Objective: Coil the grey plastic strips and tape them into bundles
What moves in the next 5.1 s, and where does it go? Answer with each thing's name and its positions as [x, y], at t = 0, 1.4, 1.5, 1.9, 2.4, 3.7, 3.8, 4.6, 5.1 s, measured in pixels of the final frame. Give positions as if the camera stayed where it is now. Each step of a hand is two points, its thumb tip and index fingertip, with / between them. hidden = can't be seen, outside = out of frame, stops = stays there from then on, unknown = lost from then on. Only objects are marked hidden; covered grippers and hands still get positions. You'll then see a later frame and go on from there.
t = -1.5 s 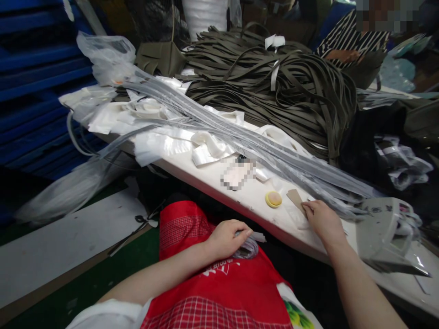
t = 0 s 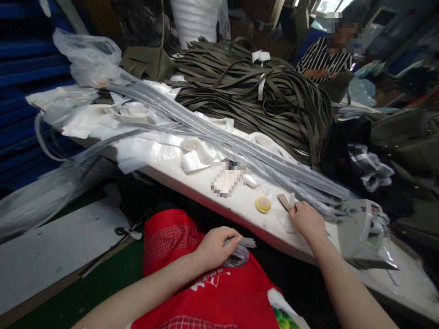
grey plastic strip: [238, 253] [237, 249] [237, 251] [235, 251] [236, 257] [244, 255] [244, 257] [237, 248] [259, 233]
brown and white paper band: hidden hidden hidden hidden [250, 249] [248, 250] [248, 252] [243, 242] [256, 227]
left hand: [241, 238]/[243, 242] [239, 230]/[242, 239] [240, 230]/[241, 238] [238, 229]/[240, 238] [240, 238]/[244, 242] [249, 254]/[242, 241] [249, 256]/[243, 242] [249, 244]/[249, 238] [263, 231]/[260, 224]
right hand: [293, 207]/[294, 211] [250, 258]/[260, 267] [249, 256]/[255, 265] [248, 257]/[252, 266] [249, 250]/[248, 253] [248, 249]/[244, 247] [247, 251]/[245, 250] [253, 252]/[251, 235] [345, 246]/[345, 231]

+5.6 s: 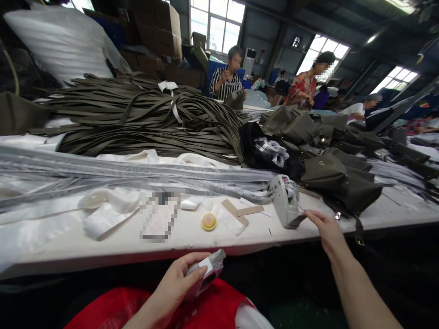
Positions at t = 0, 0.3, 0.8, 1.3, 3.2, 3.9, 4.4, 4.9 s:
grey plastic strip: [209, 269] [209, 266] [200, 259] [196, 260] [262, 143] hidden hidden hidden
grey plastic strip: hidden hidden hidden hidden hidden [214, 180] [90, 289] outside
brown and white paper band: [206, 266] [207, 265] [199, 257] [196, 260] hidden hidden hidden hidden
left hand: [210, 266]/[213, 256] [210, 265]/[213, 255] [201, 262]/[200, 249] [197, 263]/[199, 249] [187, 255]/[191, 255] [168, 276]/[176, 272] [29, 311]/[119, 246] unknown
right hand: [305, 213]/[303, 214] [299, 230]/[298, 234] [208, 264]/[207, 270] [197, 266]/[202, 274] [251, 152]/[253, 153] [216, 182]/[214, 180] unknown

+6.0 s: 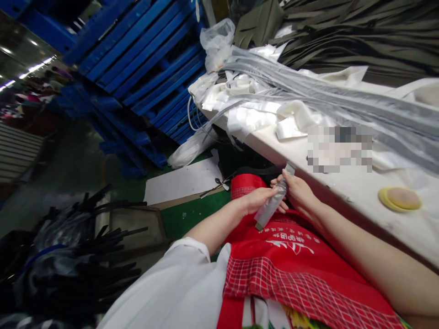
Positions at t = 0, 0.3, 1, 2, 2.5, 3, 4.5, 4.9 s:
grey plastic strip: [274, 201] [273, 196] [272, 183] [281, 173] [279, 175] [274, 170] [257, 154] [273, 178]
left hand: [280, 188]/[283, 203] [271, 203]/[271, 214] [268, 175]/[280, 178] [276, 173]/[271, 175] [273, 152]/[287, 190] [281, 176]/[271, 177] [242, 132]/[264, 139] [282, 180]/[264, 188]
right hand: [281, 170]/[278, 179] [285, 171]/[281, 176] [276, 212]/[271, 212] [297, 177]/[297, 183] [282, 179]/[274, 172] [292, 182]/[288, 186] [272, 191]/[276, 200] [288, 186]/[286, 192]

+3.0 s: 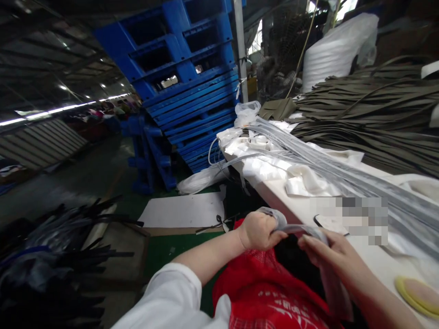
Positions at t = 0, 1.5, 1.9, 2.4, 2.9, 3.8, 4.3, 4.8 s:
grey plastic strip: [283, 224] [269, 204] [281, 231] [285, 232] [312, 259] [330, 299] [332, 312] [340, 310]
left hand: [289, 230]/[280, 230] [259, 184]/[276, 193] [290, 236]/[271, 240] [277, 205]/[287, 235] [302, 222]/[312, 234] [337, 279]/[349, 286] [343, 294]/[347, 307] [353, 292]/[354, 305]
right hand: [299, 240]/[295, 244] [278, 245]/[282, 258] [295, 243]/[293, 250] [299, 236]/[291, 246] [317, 257]/[312, 266] [332, 297]/[323, 292] outside outside

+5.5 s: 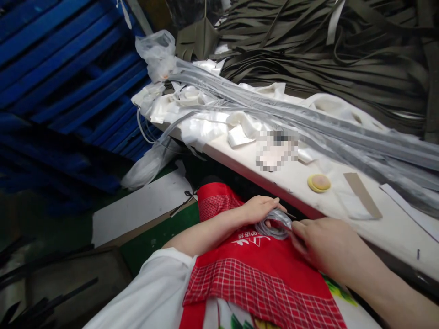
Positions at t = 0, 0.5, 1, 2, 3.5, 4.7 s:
grey plastic strip: [276, 224] [275, 223] [273, 224] [280, 231] [281, 220] [307, 209]
brown and white paper band: hidden hidden [296, 221] [285, 220] [290, 214] [308, 210]
left hand: [282, 199]/[286, 213] [280, 200]/[284, 210] [278, 202]/[282, 211] [286, 220]/[283, 222] [295, 212]/[293, 211] [312, 212]/[307, 208]
right hand: [292, 232]/[299, 242] [287, 230]/[295, 235] [289, 222]/[292, 225] [281, 212]/[277, 216] [299, 231]/[290, 212] outside

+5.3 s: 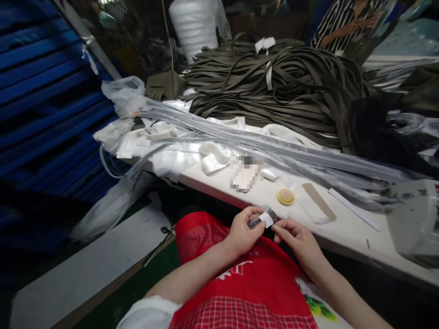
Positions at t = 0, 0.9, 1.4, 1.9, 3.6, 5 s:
grey plastic strip: [263, 220] [270, 210] outside hidden hidden hidden
grey plastic strip: hidden hidden hidden hidden [150, 266] [216, 239]
right hand: [274, 226]/[274, 234] [269, 228]/[260, 215] outside [388, 122]/[384, 122] [245, 257]/[248, 258] [213, 214]/[211, 220]

